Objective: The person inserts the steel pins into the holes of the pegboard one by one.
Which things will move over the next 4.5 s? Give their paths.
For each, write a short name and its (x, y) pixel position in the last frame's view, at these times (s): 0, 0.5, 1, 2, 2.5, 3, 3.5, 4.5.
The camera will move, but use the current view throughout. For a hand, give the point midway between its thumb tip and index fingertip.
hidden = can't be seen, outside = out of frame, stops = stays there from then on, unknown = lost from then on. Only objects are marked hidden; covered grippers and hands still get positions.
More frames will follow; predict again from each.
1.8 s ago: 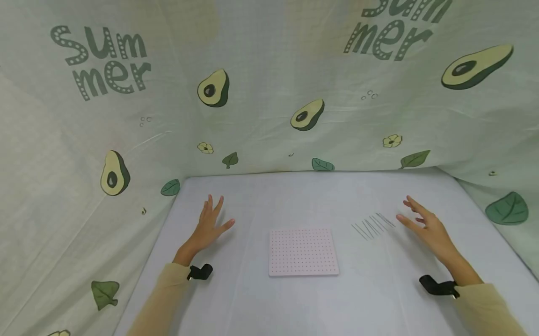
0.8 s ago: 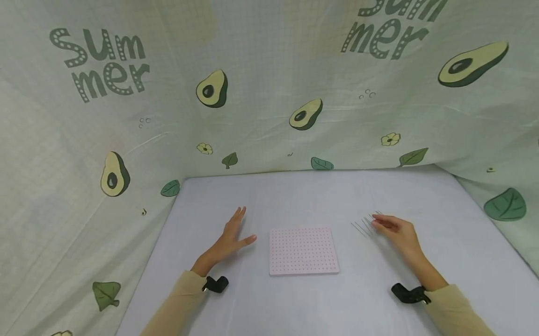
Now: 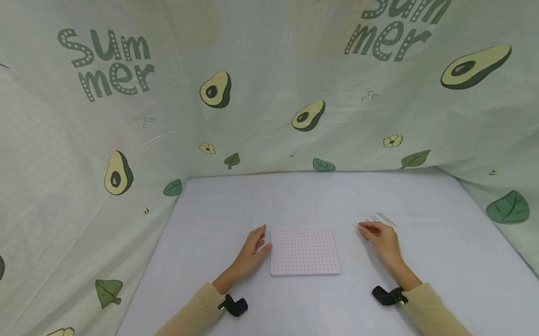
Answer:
thin steel pin: (358, 230) (358, 230) (358, 228) (357, 228) (354, 225) (347, 217) (337, 221) (295, 237)
right hand: (365, 228) (363, 228) (363, 230) (365, 233) (361, 227) (352, 219) (340, 218) (298, 234)

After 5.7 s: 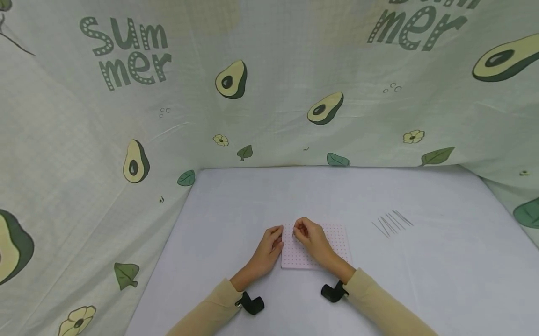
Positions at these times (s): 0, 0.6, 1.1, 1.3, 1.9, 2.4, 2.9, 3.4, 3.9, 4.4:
right hand: (296, 233) (295, 235) (295, 237) (297, 236) (315, 223) (333, 214) (355, 212) (370, 216) (379, 220) (385, 226)

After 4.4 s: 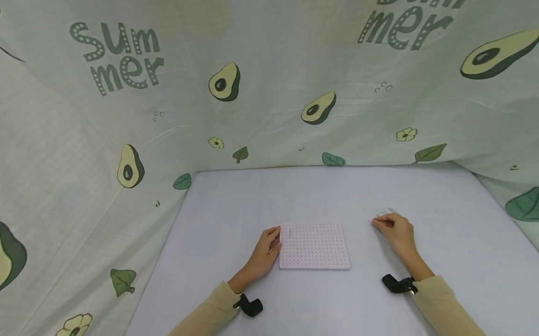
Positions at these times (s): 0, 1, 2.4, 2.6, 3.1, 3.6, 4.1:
thin steel pin: (373, 224) (374, 225) (373, 222) (372, 221) (369, 219) (362, 222) (352, 223)
right hand: (381, 223) (382, 227) (380, 226) (379, 225) (376, 222) (370, 220) (359, 220)

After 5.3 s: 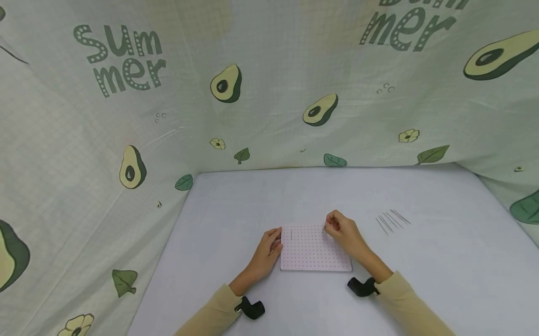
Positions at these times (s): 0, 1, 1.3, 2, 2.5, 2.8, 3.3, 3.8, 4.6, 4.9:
thin steel pin: (324, 230) (304, 233) (299, 234) stops
right hand: (329, 227) (307, 233) (303, 234) (301, 234) (300, 236) (298, 237) (297, 238) (303, 236) (320, 227) (327, 225)

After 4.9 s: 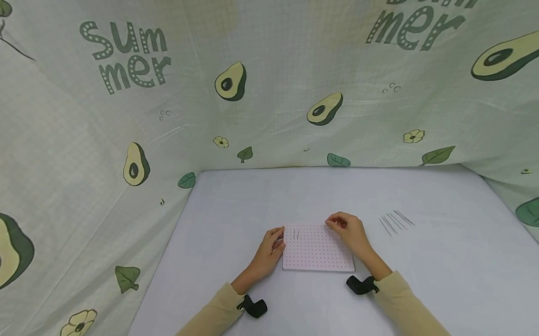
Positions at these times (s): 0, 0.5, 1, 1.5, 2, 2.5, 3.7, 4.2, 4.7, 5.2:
thin steel pin: (385, 228) (385, 228) (385, 228) (385, 228) (385, 228) (385, 228) (383, 224) (382, 224) (382, 221) (384, 216)
right hand: (330, 225) (346, 221) (362, 221) (375, 221) (383, 221) (389, 223) (389, 227) (389, 227) (389, 223) (390, 218)

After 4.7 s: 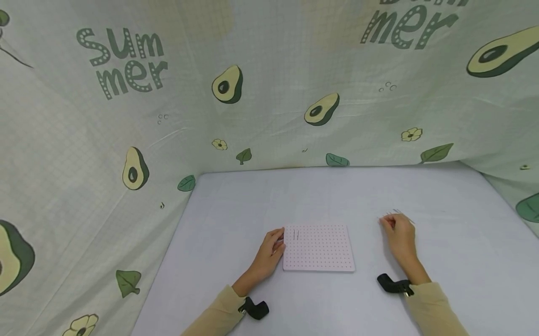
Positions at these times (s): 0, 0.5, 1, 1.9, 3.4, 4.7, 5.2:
thin steel pin: (381, 219) (382, 215) (378, 217) (358, 221) (324, 229) (305, 234) (302, 235)
right hand: (388, 222) (389, 217) (387, 216) (366, 218) (330, 228) (308, 235) (305, 235)

